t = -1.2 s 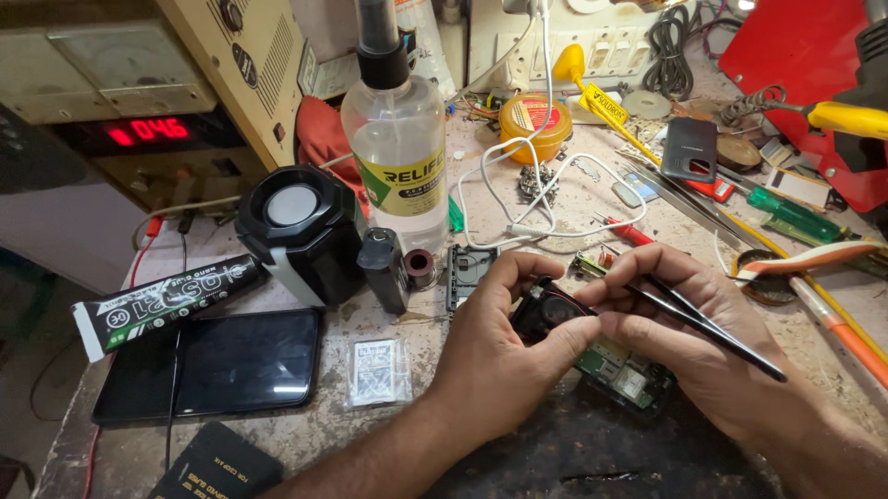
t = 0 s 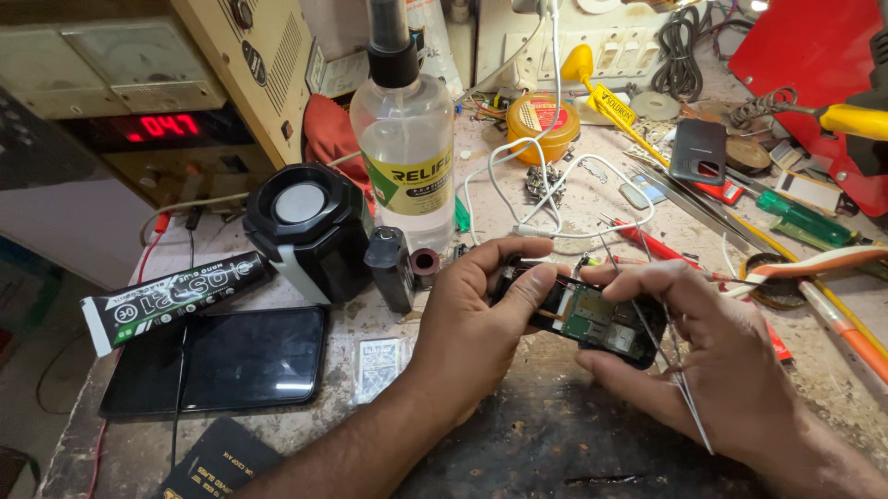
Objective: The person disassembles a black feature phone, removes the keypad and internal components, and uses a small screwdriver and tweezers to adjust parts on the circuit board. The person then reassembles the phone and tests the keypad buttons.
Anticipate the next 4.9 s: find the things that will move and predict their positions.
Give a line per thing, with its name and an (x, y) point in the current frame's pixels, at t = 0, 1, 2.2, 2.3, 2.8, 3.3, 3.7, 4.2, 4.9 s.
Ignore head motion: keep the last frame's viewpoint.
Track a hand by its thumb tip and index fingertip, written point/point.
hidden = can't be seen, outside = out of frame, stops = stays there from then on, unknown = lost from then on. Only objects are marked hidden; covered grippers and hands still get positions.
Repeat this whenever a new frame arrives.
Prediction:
opened black feature phone with green circuit board: (580, 313) (588, 341) (615, 407) (615, 407) (615, 407) (607, 408) (614, 406) (608, 407) (597, 406)
black metal tweezers: (676, 377) (678, 381) (624, 305) (624, 303) (603, 301) (583, 317) stops
left hand: (549, 271)/(555, 251) (581, 373)/(559, 269) (471, 299)/(473, 270) (484, 282)/(475, 267) (568, 464)/(569, 348) (569, 454)/(582, 358) (560, 434)/(571, 390) (560, 434)/(574, 393) (549, 433)/(554, 384)
right hand: (593, 361)/(613, 295) (594, 397)/(593, 316) (619, 332)/(627, 301) (628, 334)/(634, 304) (638, 324)/(634, 295) (644, 327)/(640, 302) (716, 437)/(683, 419) (702, 474)/(684, 444) (623, 464)/(613, 407)

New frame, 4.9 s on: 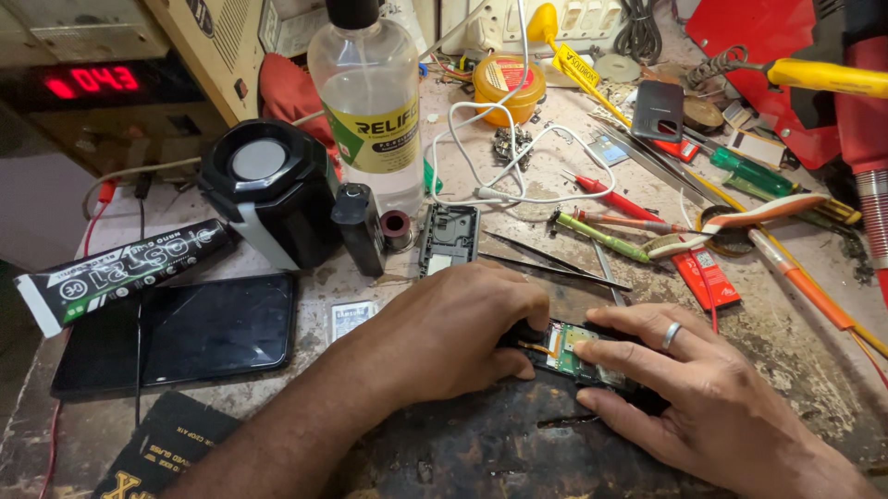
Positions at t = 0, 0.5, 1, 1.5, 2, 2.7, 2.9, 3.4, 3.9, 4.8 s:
dark grey phone housing frame: (448, 244) (448, 244) (448, 244) (448, 244) (448, 244) (441, 277) (457, 259) (556, 244) (545, 211) (565, 188)
left hand: (524, 378)/(527, 331) (518, 370)/(527, 335) (509, 335)/(526, 330) (487, 192)/(504, 167) (432, 166)/(444, 143) (455, 182)/(466, 165) (449, 175)/(464, 158) (495, 217)/(496, 178) (492, 212)/(494, 179) (516, 237)/(482, 127)
right hand: (594, 403)/(584, 350) (589, 402)/(570, 363) (589, 402)/(581, 349) (588, 389)/(583, 321) (439, 334)/(446, 315) (446, 334)/(451, 316) (446, 335)/(453, 309) (652, 219)/(629, 210) (572, 284)/(579, 265) (637, 228)/(652, 194)

